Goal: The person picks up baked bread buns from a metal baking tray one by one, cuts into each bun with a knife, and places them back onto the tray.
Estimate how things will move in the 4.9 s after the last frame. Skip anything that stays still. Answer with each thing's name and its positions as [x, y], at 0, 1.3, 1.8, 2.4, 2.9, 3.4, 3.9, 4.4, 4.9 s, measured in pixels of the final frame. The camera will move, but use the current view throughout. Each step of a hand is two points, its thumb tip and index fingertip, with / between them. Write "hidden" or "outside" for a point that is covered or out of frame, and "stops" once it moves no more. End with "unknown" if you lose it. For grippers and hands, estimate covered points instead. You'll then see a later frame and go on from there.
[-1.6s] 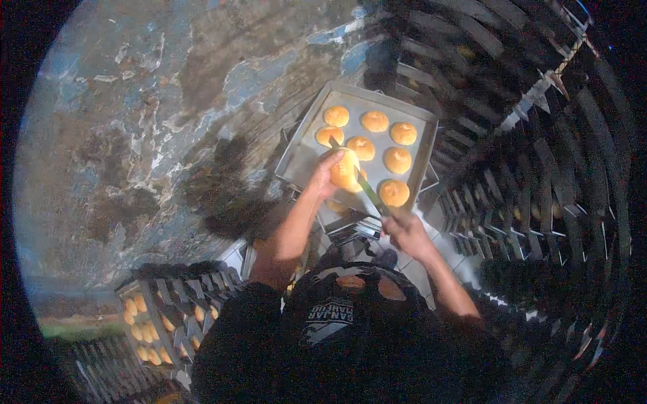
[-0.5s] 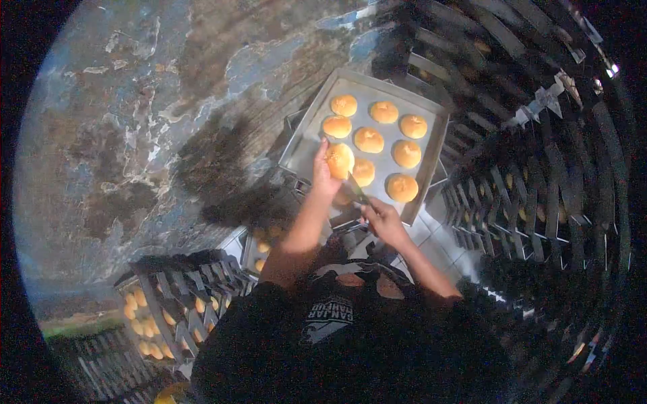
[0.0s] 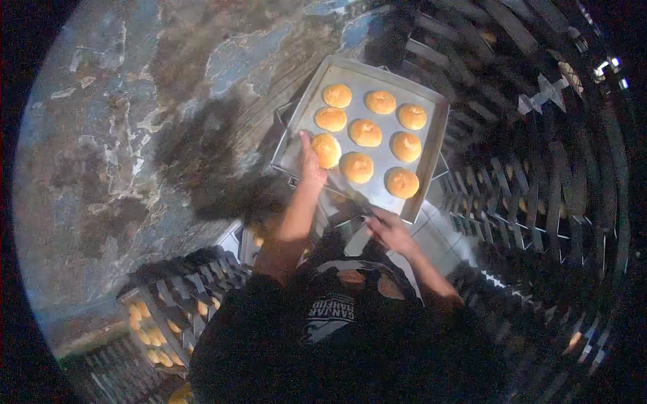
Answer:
long knife with black handle: [349, 190] [377, 159] [385, 176] [391, 160] [383, 173] [382, 185] [378, 188] [365, 184] [343, 163]
golden bread bun: [331, 119] [341, 127] [348, 134] [371, 155] [359, 152] [357, 157] [358, 159] [353, 156] [345, 149]
left hand: [300, 133]/[319, 135] [318, 110]/[339, 107] [329, 117]/[345, 115] [355, 130]/[369, 132] [344, 127]/[357, 131] [339, 128]/[356, 131] [347, 133]/[356, 137] [333, 131]/[349, 138] [315, 134]/[337, 133]
right hand: [370, 219]/[365, 213] [390, 210]/[389, 196] [400, 227]/[399, 208] [404, 211]/[403, 199] [399, 217]/[398, 219] [398, 231]/[396, 216] [394, 230]/[392, 215] [380, 217]/[377, 207] [359, 194]/[357, 183]

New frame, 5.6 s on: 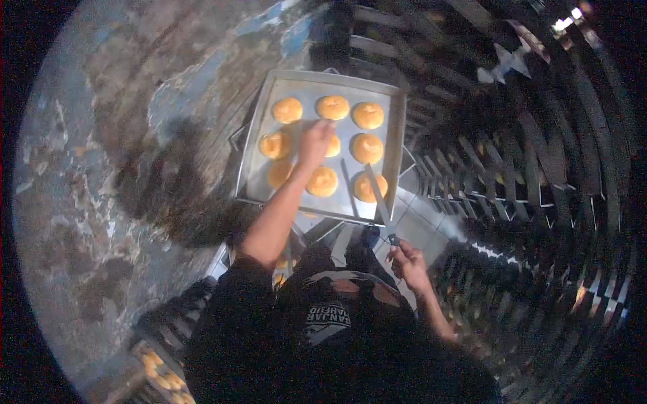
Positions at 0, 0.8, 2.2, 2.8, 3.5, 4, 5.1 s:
long knife with black handle: [382, 207] [411, 179] [389, 206] [390, 186] [387, 201] [385, 187] [433, 195]
golden bread bun: [367, 148] [362, 147] [351, 170] [375, 183] [363, 168] [373, 167] [381, 146]
golden bread bun: [368, 115] [368, 115] [368, 115] [368, 115] [368, 115] [368, 115] [386, 115]
left hand: [333, 127]/[332, 123] [356, 134]/[359, 130] [343, 142]/[352, 147] [382, 162]/[380, 161] [363, 141]/[367, 149] [362, 137]/[377, 148] [395, 117]/[378, 107]
right hand: [395, 247]/[391, 254] [418, 230]/[412, 219] [410, 253]/[408, 237] [404, 232]/[400, 220] [406, 244]/[400, 234] [397, 222]/[392, 211] [441, 237]/[435, 245]

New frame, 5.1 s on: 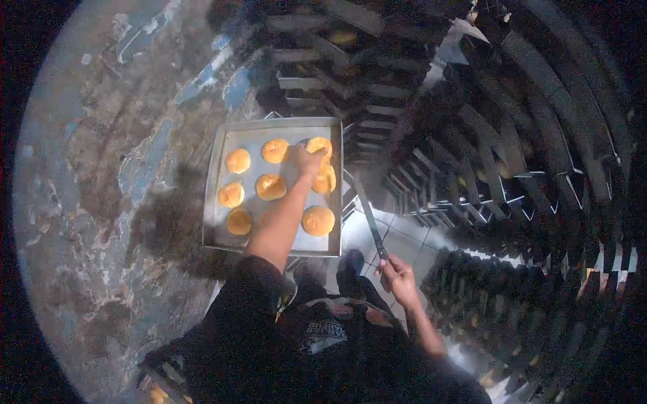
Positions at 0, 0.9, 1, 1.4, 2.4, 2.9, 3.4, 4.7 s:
long knife with black handle: [370, 220] [294, 226] [297, 217] [299, 218] [298, 221] [301, 224] [310, 222] [325, 213]
golden bread bun: [318, 149] [262, 190] [274, 193] [282, 204] [288, 201] [290, 194] [297, 180] [322, 138]
golden bread bun: [270, 186] [270, 186] [270, 186] [270, 186] [270, 186] [270, 186] [270, 186] [279, 196]
left hand: [327, 149]/[311, 143] [241, 182]/[255, 174] [253, 185]/[264, 176] [263, 197]/[273, 181] [275, 194]/[281, 186] [276, 186]/[282, 180] [280, 169]/[290, 165] [287, 194]/[276, 186]
right hand: [385, 261]/[381, 269] [319, 274]/[317, 254] [319, 265]/[317, 245] [321, 265]/[317, 255] [318, 260]/[314, 244] [321, 263]/[317, 249] [327, 256]/[325, 244] [347, 256]/[345, 251]

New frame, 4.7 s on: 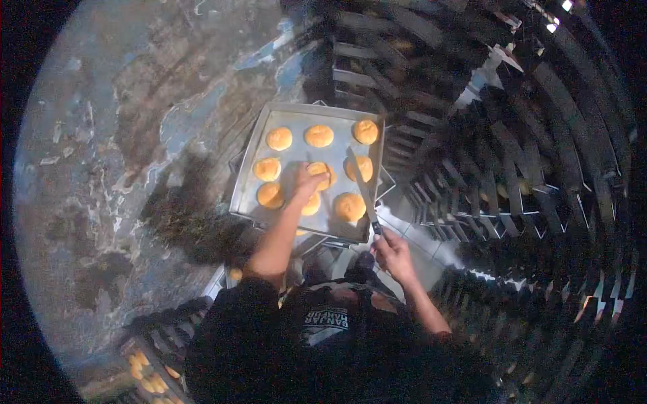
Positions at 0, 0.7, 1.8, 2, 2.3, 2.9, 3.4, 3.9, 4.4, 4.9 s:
long knife with black handle: [365, 195] [341, 196] [346, 184] [345, 203] [341, 204] [337, 189] [362, 224] [382, 217] [349, 165] [341, 174]
golden bread bun: [318, 176] [313, 168] [331, 180] [327, 182] [325, 173] [334, 177] [317, 172] stops
golden bread bun: [318, 135] [318, 135] [318, 135] [318, 135] [318, 135] [318, 135] [318, 135] [331, 139] [314, 144] [317, 162]
left hand: [328, 173]/[318, 165] [296, 159]/[305, 153] [328, 172]/[329, 163] [322, 173]/[325, 165] [315, 163]/[316, 155] [324, 165]/[332, 164] [311, 152]/[306, 154] [338, 135]/[323, 130] [294, 136]/[306, 132] [299, 149]/[310, 144]
right hand: [379, 239]/[376, 235] [356, 242]/[353, 231] [360, 230]/[354, 224] [358, 247]/[354, 237] [354, 244]/[351, 240] [349, 228]/[346, 224] [376, 259]/[370, 259] [391, 253]/[387, 255] [363, 217]/[364, 200] [355, 231]/[357, 213]

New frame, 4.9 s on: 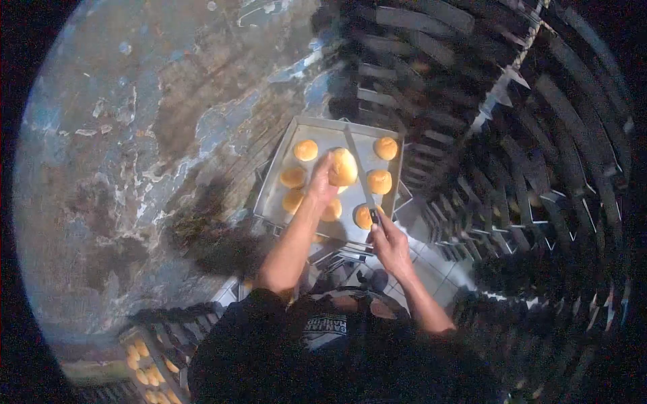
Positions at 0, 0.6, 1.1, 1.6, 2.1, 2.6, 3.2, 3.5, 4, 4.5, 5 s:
long knife with black handle: [364, 177] [369, 178] [366, 204] [371, 199] [370, 179] [363, 176] [396, 228] [382, 205] [351, 175] [352, 191] [362, 188]
golden bread bun: [342, 168] [352, 177] [341, 175] [356, 178] [371, 181] [361, 169] [351, 145] stops
golden bread bun: [305, 149] [305, 149] [305, 149] [305, 149] [305, 149] [305, 149] [308, 150] [319, 159] [320, 157] [325, 163] [340, 177]
left hand: [327, 153]/[337, 151] [341, 165]/[347, 161] [335, 163]/[339, 157] [351, 168]/[352, 163] [359, 168]/[365, 168] [350, 158]/[360, 162] [305, 139]/[294, 139] [319, 156]/[311, 151] [304, 145]/[317, 147] [310, 147]/[323, 150] [329, 160]/[336, 160]
right hand: [375, 229]/[377, 213] [381, 227]/[380, 214] [383, 249]/[382, 236] [382, 244]/[382, 233] [378, 215]/[376, 205] [372, 205]/[369, 202] [403, 254]/[400, 258] [394, 240]/[390, 240] [367, 220]/[368, 205] [371, 239]/[372, 221] [376, 235]/[376, 218]

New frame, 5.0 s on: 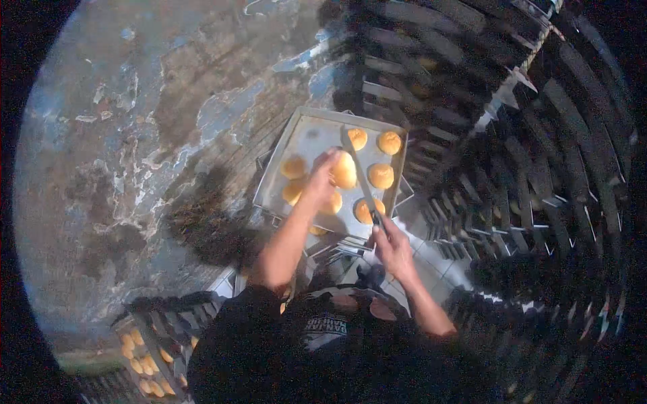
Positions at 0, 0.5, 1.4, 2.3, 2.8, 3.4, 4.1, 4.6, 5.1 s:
long knife with black handle: [364, 182] [364, 170] [356, 176] [340, 180] [392, 227] [370, 205] [275, 293] [312, 290] [264, 288]
metal baking tray: [333, 171] [333, 171] [333, 171] [333, 171] [333, 171] [327, 181] [255, 295] [267, 288] [241, 281]
golden bread bun: [293, 192] [293, 192] [293, 192] [293, 192] [293, 192] [279, 200] [251, 325] [265, 312] hidden
golden bread bun: [293, 167] [293, 167] [293, 167] [293, 167] [293, 167] [281, 171] [242, 312] [256, 304] hidden
golden bread bun: [381, 176] [381, 176] [381, 176] [381, 176] [381, 176] [376, 183] [283, 267] [287, 266] hidden
golden bread bun: [389, 142] [389, 142] [389, 142] [389, 142] [389, 142] [385, 149] [263, 242] [271, 248] hidden
golden bread bun: [336, 174] [336, 174] [336, 174] [336, 174] [336, 174] [326, 181] [259, 294] [270, 287] hidden
golden bread bun: [355, 138] [355, 138] [355, 138] [355, 138] [355, 138] [349, 143] [253, 258] [262, 262] hidden
golden bread bun: [343, 170] [358, 180] [357, 177] [337, 161] [311, 132] [306, 151] [223, 286] [241, 282] hidden
left hand: [332, 152]/[338, 152] [356, 163]/[356, 159] [355, 164]/[358, 163] [317, 145]/[335, 150] [295, 179]/[290, 180] [302, 227]/[298, 230] [277, 331]/[276, 330] [291, 309]/[284, 310] [259, 301]/[259, 300]
right hand: [377, 230]/[377, 213] [380, 214]/[379, 200] [374, 215]/[371, 203] [354, 210]/[352, 206] [399, 259]/[395, 263] [407, 245]/[402, 241] [301, 306]/[304, 303] [321, 296]/[328, 293] [293, 301]/[298, 295]

